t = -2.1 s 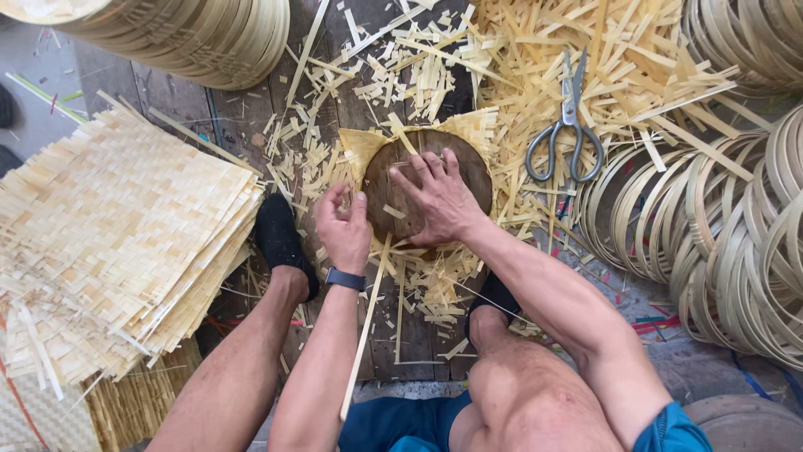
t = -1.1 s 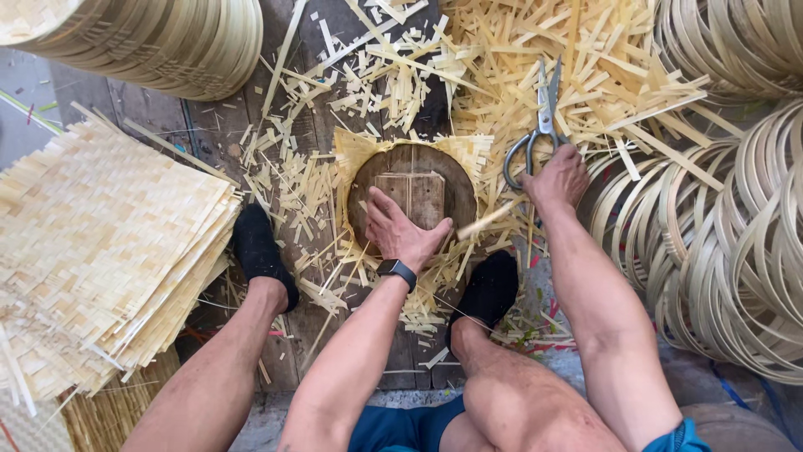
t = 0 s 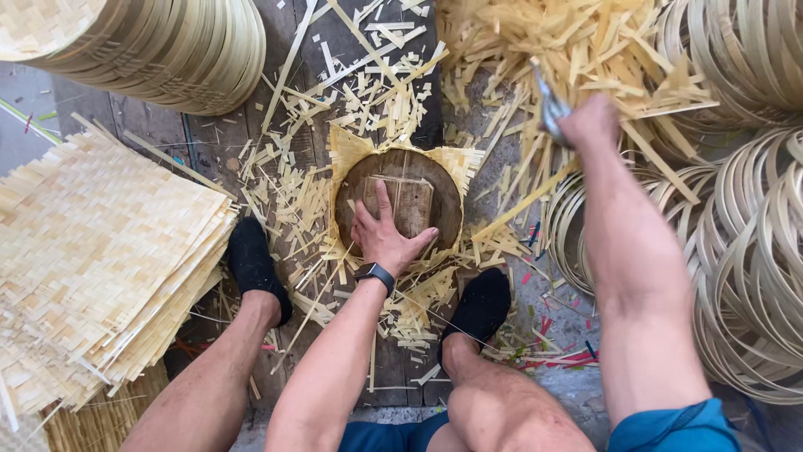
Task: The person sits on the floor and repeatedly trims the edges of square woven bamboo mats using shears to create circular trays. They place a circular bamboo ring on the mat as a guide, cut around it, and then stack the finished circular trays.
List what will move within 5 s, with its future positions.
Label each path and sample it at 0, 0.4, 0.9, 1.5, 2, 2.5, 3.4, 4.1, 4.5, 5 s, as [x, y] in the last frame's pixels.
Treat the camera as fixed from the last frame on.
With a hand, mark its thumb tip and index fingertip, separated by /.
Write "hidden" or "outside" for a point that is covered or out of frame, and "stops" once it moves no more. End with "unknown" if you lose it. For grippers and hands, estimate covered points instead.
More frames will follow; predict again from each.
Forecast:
metal shears: [552, 110] [518, 246] [480, 225] [496, 204] [479, 189] [461, 178] [464, 193] [467, 190] [452, 183] [456, 191]
round wooden mold: [399, 207] [396, 208] [399, 209] [403, 215] [407, 219] [408, 223] [410, 231] [395, 239] [395, 236] [391, 245]
round woven bamboo tray: [399, 198] [394, 202] [395, 203] [399, 207] [405, 213] [406, 217] [408, 227] [394, 236] [393, 234] [389, 243]
left hand: [435, 233]/[376, 179] [434, 225]/[369, 181] [437, 228]/[371, 184] [436, 247]/[388, 184] [430, 263]/[405, 189] [415, 275]/[415, 196] [437, 265]/[413, 198] [421, 278]/[417, 212] [436, 252]/[383, 204] [421, 280]/[407, 209]
right hand: [545, 127]/[570, 135] [507, 262]/[522, 260] [485, 244]/[508, 242] [503, 206]/[521, 205] [496, 202]/[516, 188] [487, 189]/[504, 177] [485, 209]/[505, 188] [492, 187]/[506, 190] [477, 184]/[486, 183] [484, 190]/[484, 182]

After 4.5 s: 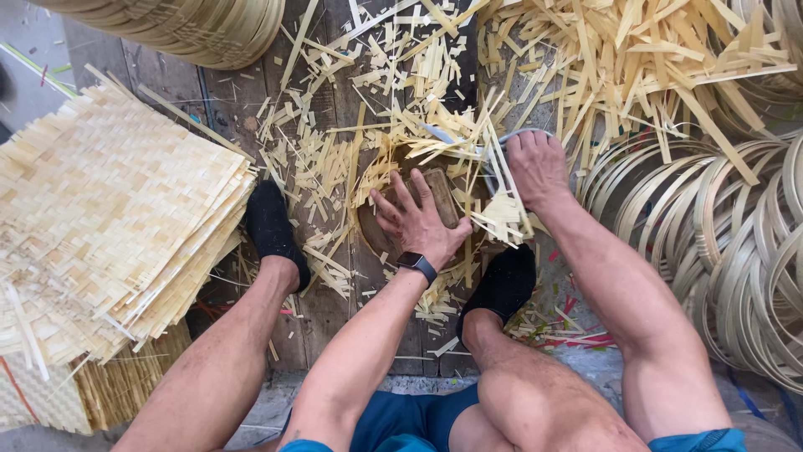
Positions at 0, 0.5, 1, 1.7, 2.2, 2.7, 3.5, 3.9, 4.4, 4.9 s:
metal shears: [487, 151] [491, 159] [496, 160] [481, 161] [477, 162] [474, 163] [562, 126] stops
round wooden mold: [422, 206] [417, 215] [417, 216] [419, 214] [416, 215] [414, 217] [432, 214] stops
round woven bamboo tray: [422, 203] [416, 213] [416, 213] [419, 214] [415, 215] [413, 217] [428, 212] [437, 211] [430, 219] [433, 218]
left hand: [465, 225]/[413, 170] [448, 252]/[438, 177] [434, 261]/[449, 187] [460, 229]/[406, 178] [447, 256]/[436, 186] [427, 269]/[452, 207] [432, 151]/[427, 149] [452, 148]/[446, 143] [377, 188]/[370, 185] [370, 194]/[366, 203]
right hand: [515, 153]/[525, 152] [522, 159]/[522, 151] [526, 181]/[534, 155] [495, 174]/[522, 153] [519, 180]/[521, 161] [513, 181]/[522, 161] [501, 189]/[509, 187] [494, 197]/[502, 202] [549, 155]/[566, 146] [495, 223]/[497, 221]

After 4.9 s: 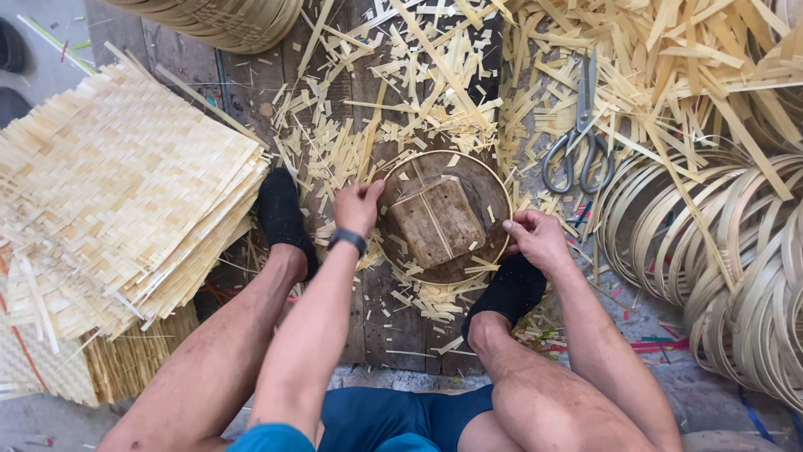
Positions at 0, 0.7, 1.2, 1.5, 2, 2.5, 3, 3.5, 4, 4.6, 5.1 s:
round wooden mold: [443, 218] [445, 185] [446, 182] [443, 184] [451, 167] [479, 188] [468, 191] hidden hidden [430, 185] [430, 185]
round woven bamboo tray: [443, 217] [445, 186] [446, 182] [443, 184] [417, 160] [436, 160] [348, 158] [421, 186] [420, 181] outside outside
left hand: [380, 190]/[375, 199] [400, 235]/[397, 236] [406, 236]/[401, 239] [406, 237]/[402, 240] [406, 227]/[383, 207] [399, 199]/[393, 159] [237, 129]/[266, 127] [351, 135]/[360, 136] [496, 214]/[490, 183] [198, 22]/outside outside
right hand: [506, 226]/[508, 223] [503, 216]/[507, 210] [504, 214]/[508, 212] [503, 215]/[509, 214] [443, 207]/[491, 154] [523, 199]/[481, 178] [504, 207]/[462, 194] [518, 239]/[524, 228] [500, 248]/[506, 241] stops

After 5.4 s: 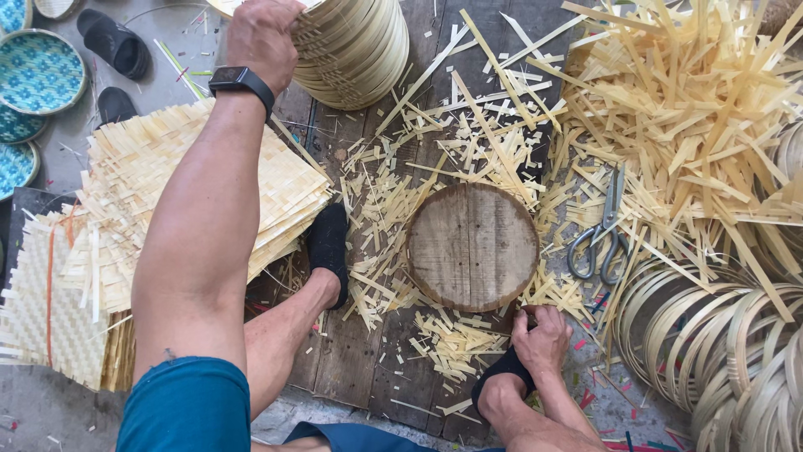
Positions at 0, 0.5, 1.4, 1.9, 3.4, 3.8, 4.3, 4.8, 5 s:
round woven bamboo tray: [270, 5] hidden hidden hidden hidden hidden outside stops
square woven bamboo mat: [157, 182] [206, 173] [242, 165] [346, 182] [477, 233] [469, 217] [499, 235] stops
thin bamboo ring: hidden hidden hidden hidden hidden outside outside [655, 328] [602, 335]
left hand: [282, 19]/outside [283, 238]/[254, 197] [252, 188]/[247, 196] [322, 246]/[329, 237] [409, 232]/[403, 231] [403, 211]/[381, 199] [456, 207]/[448, 189] [525, 211]/[536, 247] [493, 227]/[488, 261]
right hand: [522, 313]/[526, 309] [521, 311]/[525, 307] [516, 310]/[520, 307] [537, 297]/[534, 294] [538, 264]/[552, 256] outside outside outside [765, 266]/[729, 295]

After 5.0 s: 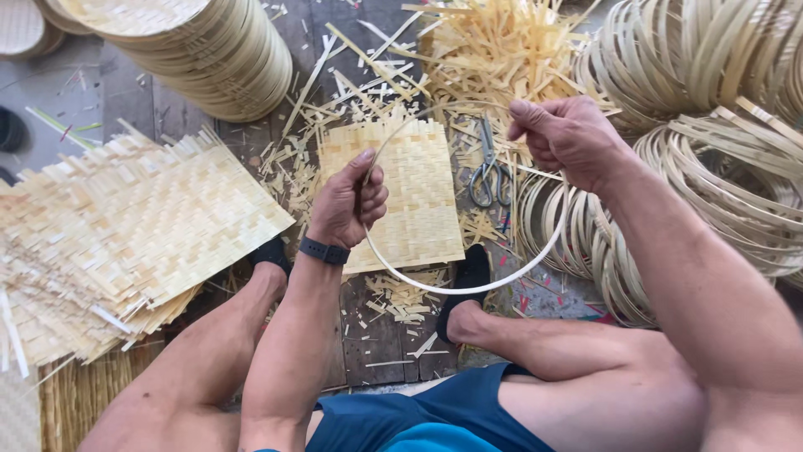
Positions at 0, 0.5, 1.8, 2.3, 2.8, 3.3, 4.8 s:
thin bamboo ring: [462, 197] [468, 248] [413, 170] [391, 150] [388, 179] [382, 189] [384, 191]
left hand: [365, 150]/[371, 179] [390, 173]/[416, 191] [322, 132]/[326, 162] [292, 145]/[311, 174] [324, 186]/[320, 179] [324, 199]/[319, 197] [330, 200]/[323, 198]
right hand: [519, 104]/[517, 137] [421, 199]/[418, 170] [501, 129]/[489, 124] [489, 134]/[465, 143] [447, 170]/[450, 165] [439, 179]/[442, 173] [439, 183]/[443, 177]

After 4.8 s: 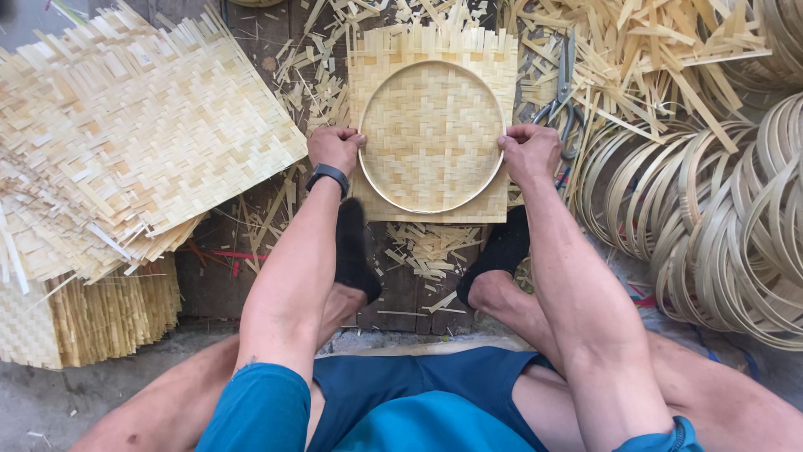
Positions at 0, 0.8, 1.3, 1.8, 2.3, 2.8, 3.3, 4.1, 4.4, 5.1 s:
square woven bamboo mat: [430, 126] [430, 126] [443, 107] [453, 96] [453, 101] [443, 116] [437, 131] [439, 140] [438, 147] [441, 149]
thin bamboo ring: [430, 137] [432, 141] [441, 128] [448, 111] [446, 118] [442, 128] [438, 133] [442, 138] [443, 146] [444, 147]
left hand: [363, 137]/[354, 132] [363, 141]/[355, 138] [444, 55]/[437, 39] [442, 36]/[437, 39] [442, 43]/[439, 37] [438, 51]/[426, 67] [437, 57]/[429, 70] [378, 71]/[373, 72] [376, 110]/[375, 128] [371, 122]/[373, 135]
right hand: [503, 138]/[508, 132] [502, 145]/[508, 141] [430, 198]/[413, 144] [404, 196]/[415, 134] [400, 185]/[414, 138] [445, 82]/[455, 62] [481, 63]/[484, 87] [389, 67]/[410, 84] [376, 83]/[421, 95] [387, 78]/[412, 72]

